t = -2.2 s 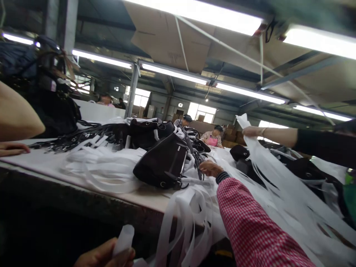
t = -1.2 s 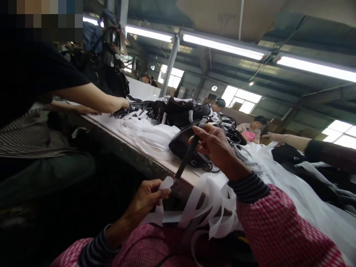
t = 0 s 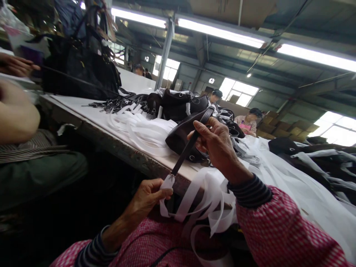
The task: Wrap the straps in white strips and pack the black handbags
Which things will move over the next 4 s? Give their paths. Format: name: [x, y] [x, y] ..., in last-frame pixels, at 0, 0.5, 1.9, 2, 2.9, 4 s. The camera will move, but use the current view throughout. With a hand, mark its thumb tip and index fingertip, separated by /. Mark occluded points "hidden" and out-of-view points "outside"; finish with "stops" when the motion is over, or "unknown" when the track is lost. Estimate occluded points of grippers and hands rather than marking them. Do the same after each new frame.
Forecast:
black strap with metal clasps: [189, 147] [197, 150] [192, 162] [192, 163] [197, 176] [201, 168]
white wrapping strip: [166, 190] [174, 185] [157, 216] [158, 217] [161, 220] [176, 201]
left hand: [174, 188]/[169, 196] [180, 187]/[177, 194] [174, 205]/[171, 216] [175, 204]/[173, 213] [175, 211]/[177, 217] [184, 197]/[184, 207]
right hand: [193, 120]/[199, 124] [196, 141]/[197, 142] [189, 169]/[189, 178] [188, 170]/[191, 179] [190, 188]/[189, 192] [194, 172]/[188, 173]

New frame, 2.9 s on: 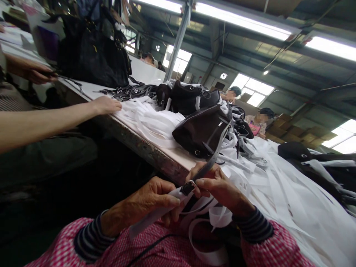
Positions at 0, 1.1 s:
black strap with metal clasps: [204, 171] [208, 163]
white wrapping strip: [164, 208] [180, 192]
left hand: [179, 201]/[180, 207] [189, 189]/[187, 198]
right hand: [196, 181]/[194, 184] [201, 165]/[194, 167]

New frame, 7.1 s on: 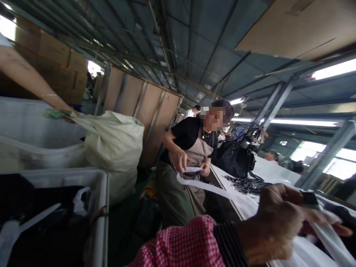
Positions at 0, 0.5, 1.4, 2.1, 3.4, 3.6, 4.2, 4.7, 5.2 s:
black strap with metal clasps: [316, 211] outside outside outside outside outside outside outside outside
white wrapping strip: [329, 239] outside outside outside outside outside outside outside outside
left hand: [355, 221]/[323, 213] [294, 263]/outside outside outside outside outside outside outside outside

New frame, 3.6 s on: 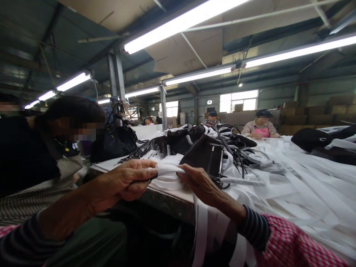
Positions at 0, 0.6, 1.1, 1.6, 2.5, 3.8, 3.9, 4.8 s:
black strap with metal clasps: [166, 169] [170, 174] [156, 172] [158, 186] [166, 169] [165, 185] [167, 184] [165, 192]
white wrapping strip: [169, 169] [170, 174] [176, 175] [164, 196] [167, 169] [165, 185] [167, 184] [167, 189]
left hand: [162, 171]/[161, 175] [168, 175]/[163, 191] [155, 173]/[160, 176] [155, 166]/[155, 165] [158, 168]/[157, 175] [160, 187]/[160, 180] [159, 183]/[158, 188] [166, 195]/[170, 204]
right hand: [179, 177]/[177, 180] [184, 166]/[178, 166] [171, 175]/[167, 182] [166, 205]/[161, 216] [183, 168]/[176, 169] [169, 196]/[176, 206] [170, 194]/[180, 201] [180, 183]/[173, 182]

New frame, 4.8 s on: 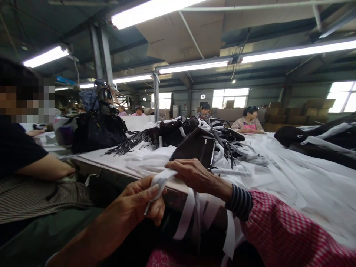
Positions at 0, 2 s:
black strap with metal clasps: [159, 182] [198, 189]
white wrapping strip: [161, 179] [199, 189]
left hand: [161, 185]/[165, 194] [194, 186]/[200, 189]
right hand: [174, 174]/[167, 172] [210, 201]/[203, 192]

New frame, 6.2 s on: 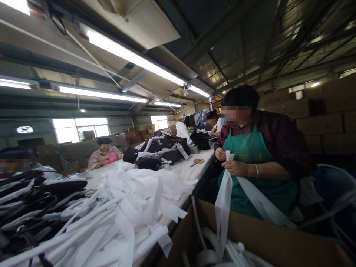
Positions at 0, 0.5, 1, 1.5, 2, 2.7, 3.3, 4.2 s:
black strap with metal clasps: hidden [48, 257] [90, 247] [108, 240] [120, 247] [112, 257] [110, 253] [101, 244]
white wrapping strip: hidden [48, 257] [86, 242] [106, 239] [120, 247] [112, 257] [110, 253] [92, 251]

